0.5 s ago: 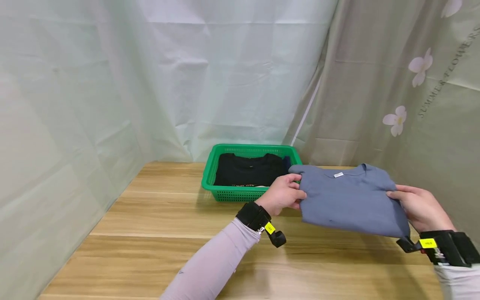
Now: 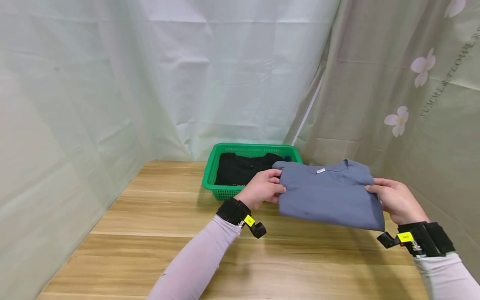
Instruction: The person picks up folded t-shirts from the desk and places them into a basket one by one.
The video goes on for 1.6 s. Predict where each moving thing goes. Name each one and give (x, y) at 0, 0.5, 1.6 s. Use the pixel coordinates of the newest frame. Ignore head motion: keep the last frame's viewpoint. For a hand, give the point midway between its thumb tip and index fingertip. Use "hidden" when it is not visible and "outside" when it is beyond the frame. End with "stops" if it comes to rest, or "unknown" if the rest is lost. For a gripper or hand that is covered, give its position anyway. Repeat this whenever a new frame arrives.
folded blue-gray t-shirt: (328, 194) (304, 190) (268, 180)
left hand: (278, 181) (255, 178) (223, 171)
right hand: (365, 182) (337, 179) (297, 167)

